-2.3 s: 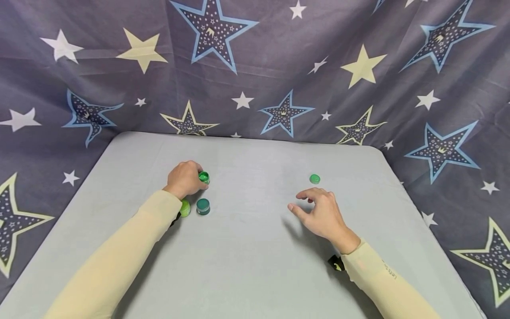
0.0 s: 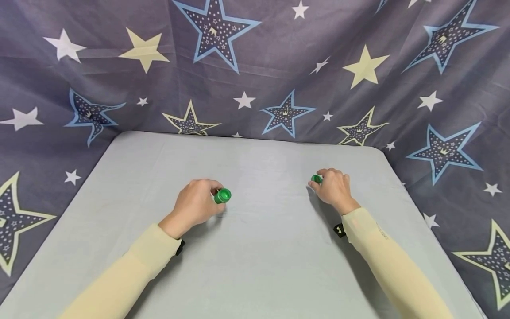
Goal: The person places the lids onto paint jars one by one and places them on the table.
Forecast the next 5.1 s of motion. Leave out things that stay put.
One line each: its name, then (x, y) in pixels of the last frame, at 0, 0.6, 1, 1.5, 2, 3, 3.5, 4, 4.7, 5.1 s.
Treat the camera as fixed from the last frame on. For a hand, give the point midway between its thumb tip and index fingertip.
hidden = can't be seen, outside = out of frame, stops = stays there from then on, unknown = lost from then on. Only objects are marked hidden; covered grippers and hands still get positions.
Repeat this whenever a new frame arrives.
green paint jar: (222, 196) (227, 204) (228, 206) (230, 209) (232, 210) (236, 212) (241, 213) (245, 215) (249, 218) (249, 219)
green jar lid: (316, 179) (316, 179) (315, 179) (312, 180) (306, 184) (290, 198) (281, 206) (274, 210) (263, 216) (260, 217)
left hand: (220, 200) (223, 208) (224, 210) (226, 212) (228, 214) (233, 217) (236, 219) (240, 220) (244, 224) (243, 226)
right hand: (307, 177) (307, 178) (307, 179) (304, 178) (297, 182) (282, 198) (273, 206) (265, 210) (255, 217) (253, 218)

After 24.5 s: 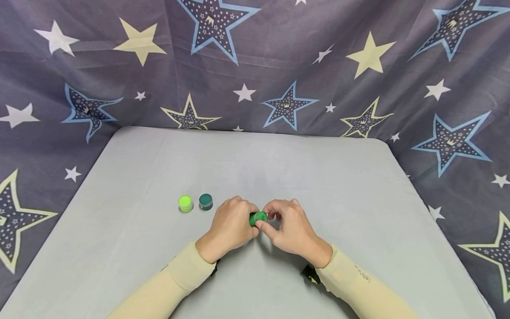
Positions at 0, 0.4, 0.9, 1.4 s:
green paint jar: (253, 219) (254, 218) (252, 216) (243, 211)
green jar lid: (261, 217) (261, 217) (256, 215) (246, 210)
left hand: (251, 225) (252, 223) (248, 219) (239, 215)
right hand: (254, 220) (255, 218) (258, 212) (260, 211)

